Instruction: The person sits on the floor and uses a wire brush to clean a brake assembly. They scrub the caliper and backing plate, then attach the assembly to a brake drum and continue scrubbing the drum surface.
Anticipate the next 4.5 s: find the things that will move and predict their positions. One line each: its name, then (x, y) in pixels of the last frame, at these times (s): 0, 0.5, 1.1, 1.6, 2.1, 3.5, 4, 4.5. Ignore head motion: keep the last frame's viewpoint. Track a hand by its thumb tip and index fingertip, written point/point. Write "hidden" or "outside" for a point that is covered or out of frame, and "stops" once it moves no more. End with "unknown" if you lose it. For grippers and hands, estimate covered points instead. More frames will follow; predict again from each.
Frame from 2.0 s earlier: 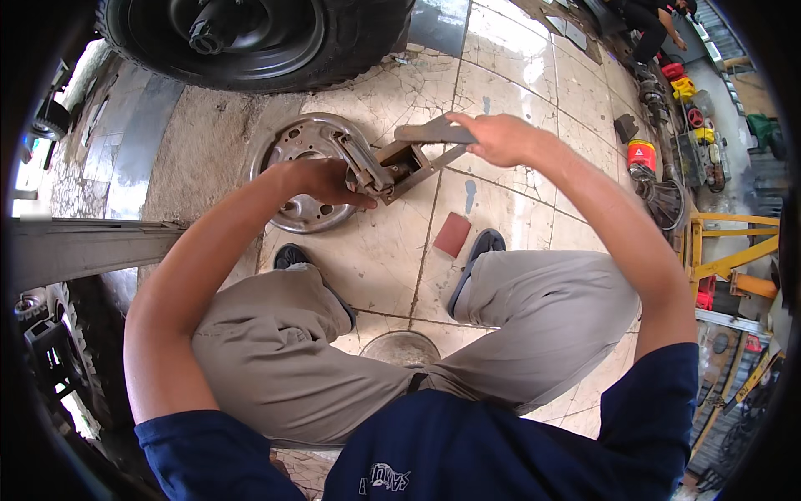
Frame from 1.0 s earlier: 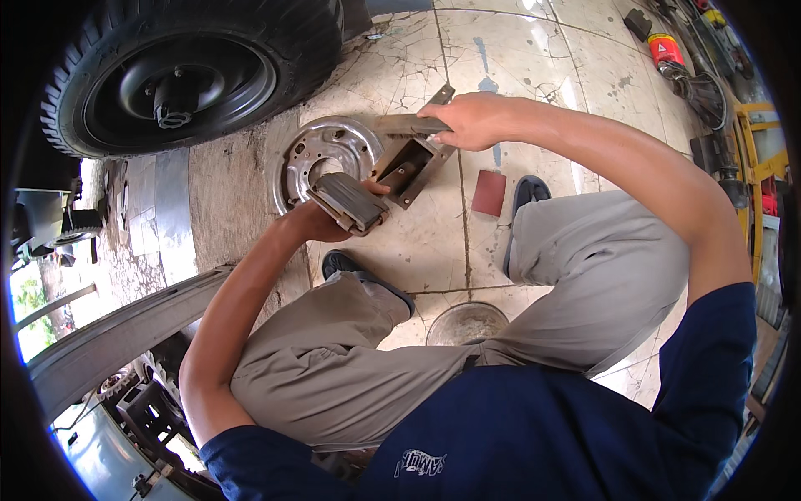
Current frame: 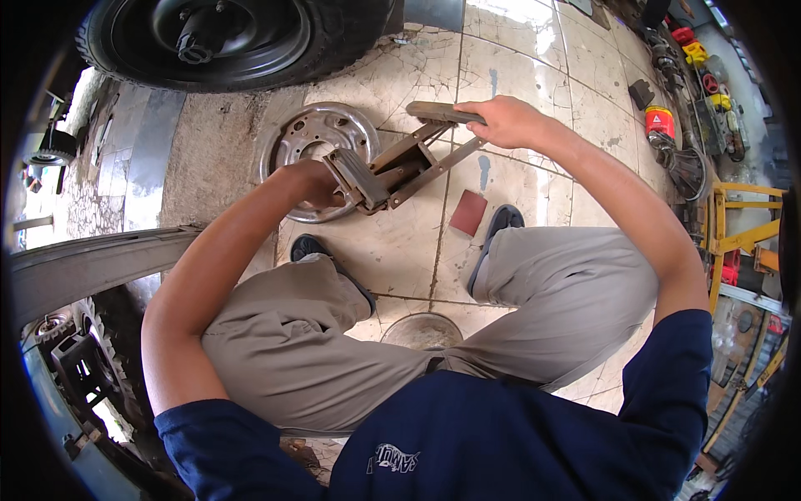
left hand: (334, 199)/(343, 189) (344, 199)/(359, 184) (364, 176)/(359, 164) (351, 180)/(349, 160) (342, 198)/(350, 193) (371, 214)/(390, 196) (368, 220)/(384, 195) (370, 224)/(383, 198)
right hand: (467, 129)/(454, 113) (466, 133)/(451, 114) (463, 135)/(450, 119) (470, 126)/(460, 113) (461, 116)/(459, 105) (484, 129)/(474, 112) (472, 131)/(467, 110) (468, 133)/(467, 114)

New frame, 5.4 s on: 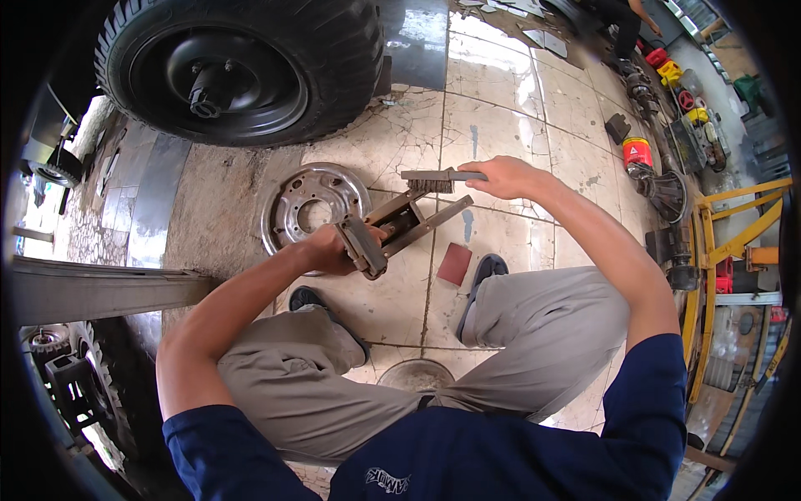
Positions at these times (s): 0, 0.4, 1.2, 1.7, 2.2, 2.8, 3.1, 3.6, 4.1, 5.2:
wooden-handled wire brush: (442, 178) (441, 156) (444, 159) (443, 152) (462, 138) (433, 171) (430, 172) (435, 171) (426, 161) (429, 176)
rusty metal brake pedal and bracket assembly: (388, 229) (397, 217) (402, 225) (402, 230) (428, 196) (390, 237) (386, 234) stops
left hand: (362, 264)/(374, 248) (372, 249)/(383, 235) (371, 282)/(371, 278) (375, 287)/(387, 280) (421, 235)/(424, 220) (372, 282)/(387, 260) (369, 275)/(382, 249) (365, 275)/(386, 249) (372, 271)/(386, 253) (379, 244)/(386, 242)
right hand: (469, 186)/(461, 172) (468, 169)/(461, 151) (466, 172)/(459, 153) (465, 164)/(460, 142) (486, 151)/(483, 130) (458, 179)/(451, 160) (455, 185)/(449, 167) (465, 184)/(455, 166) (457, 181)/(446, 159) (453, 195)/(444, 172)

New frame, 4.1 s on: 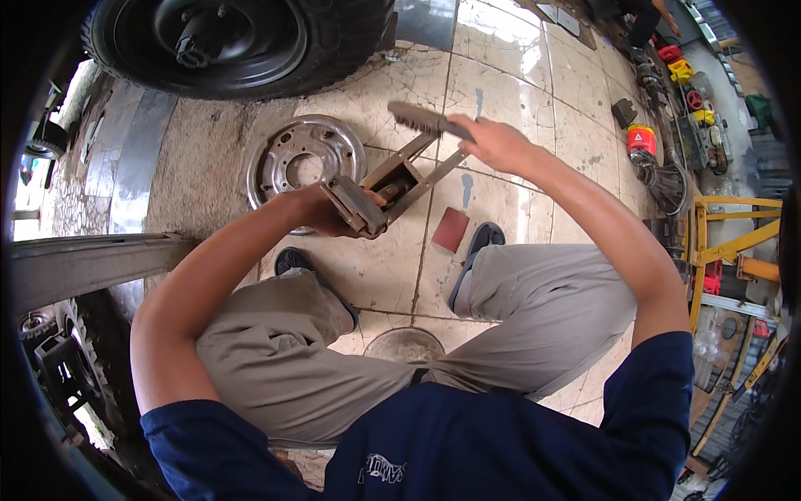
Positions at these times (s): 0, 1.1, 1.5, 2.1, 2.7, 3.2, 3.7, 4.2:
wooden-handled wire brush: (431, 121) (432, 137) (421, 108) (426, 140) (426, 122) (455, 125) (442, 130) (436, 137)
left hand: (365, 235)/(381, 216) (375, 207)/(382, 204) (360, 236)/(383, 210) (369, 233)/(389, 204) (370, 219)/(383, 216) (379, 192)/(391, 204) (374, 195)/(386, 204) (377, 188)/(390, 201)
right hand: (463, 145)/(452, 121) (457, 159)/(448, 135) (449, 138)/(446, 105) (464, 162)/(443, 131) (465, 162)/(444, 133) (461, 155)/(456, 132) (464, 148)/(455, 130) (457, 153)/(451, 136)

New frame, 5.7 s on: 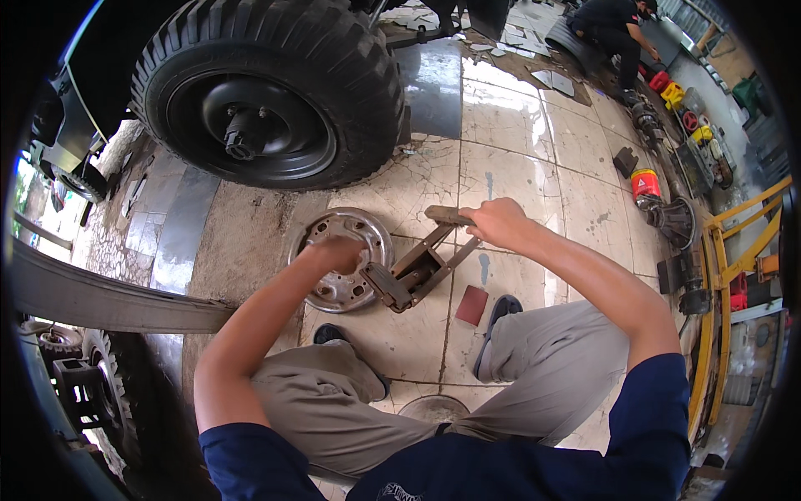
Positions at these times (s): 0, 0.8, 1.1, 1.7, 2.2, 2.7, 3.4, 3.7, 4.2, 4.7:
wooden-handled wire brush: (452, 217) (434, 235) (437, 232) (455, 212) (450, 222) (451, 225) (436, 232) (439, 229) (446, 226) (446, 222)
left hand: (362, 267)/(366, 251) (423, 289)/(404, 290) (425, 282)/(404, 286) (427, 279)/(398, 285) (425, 276)/(402, 284) (426, 276)/(405, 286) (422, 272)/(404, 277) (423, 269)/(405, 275) (425, 300)/(415, 285) (391, 314)/(405, 273)
right hand: (469, 234)/(464, 218) (457, 246)/(453, 232) (460, 243)/(455, 226) (473, 228)/(468, 213) (467, 233)/(464, 223) (481, 240)/(475, 222) (458, 245)/(458, 231) (458, 244)/(458, 230) (474, 233)/(466, 216) (470, 232)/(469, 216)

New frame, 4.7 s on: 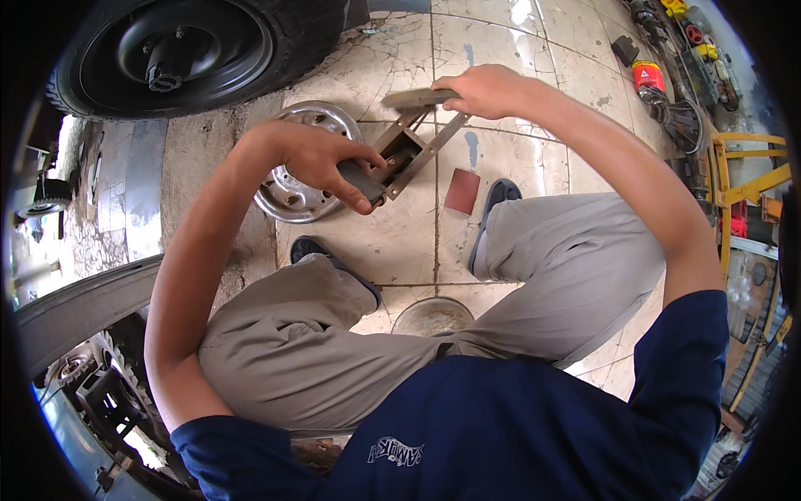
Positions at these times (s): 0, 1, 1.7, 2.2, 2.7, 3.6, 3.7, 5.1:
wooden-handled wire brush: (421, 98) (431, 93) (428, 120) (413, 88) (398, 87) (415, 108) (410, 116) (421, 106)
left hand: (361, 218)/(375, 163) (362, 187)/(366, 159) (391, 179)/(383, 157) (359, 171)/(366, 144) (367, 177)/(371, 155) (355, 196)/(369, 159) (355, 202)/(371, 159) (374, 233)/(405, 191)
right hand: (452, 107)/(449, 89) (474, 101)/(475, 82) (472, 122)/(469, 107) (457, 115)/(459, 99) (449, 115)/(448, 95) (459, 133)/(465, 116) (458, 136)/(462, 118) (465, 119)/(482, 106)

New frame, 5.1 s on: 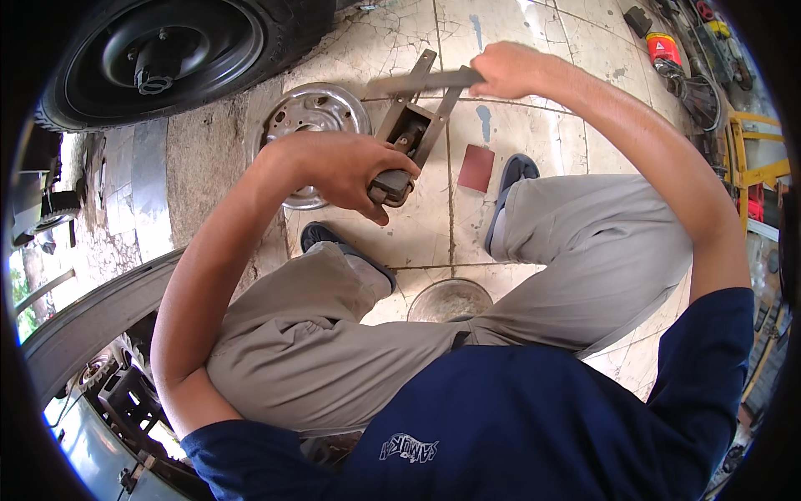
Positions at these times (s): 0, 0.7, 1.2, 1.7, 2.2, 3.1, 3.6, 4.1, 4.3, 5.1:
wooden-handled wire brush: (425, 81) (414, 94) (429, 62) (407, 88) (419, 76) (381, 55) (404, 88) (358, 28) (361, 23) (378, 23)
left hand: (381, 222)/(413, 174) (377, 220)/(413, 171) (371, 223)/(413, 174) (377, 223)/(414, 174) (381, 221)/(419, 174) (394, 221)/(415, 173) (391, 219)/(413, 173) (393, 219)/(414, 173) stops
right hand: (474, 94)/(492, 78) (460, 91)/(474, 78) (455, 74)/(477, 63) (439, 95)/(459, 80) (454, 88)/(441, 65) (414, 69)/(397, 49) (447, 97)/(416, 81) (407, 48)/(388, 10) (407, 66)/(380, 33) (409, 59)/(384, 24)

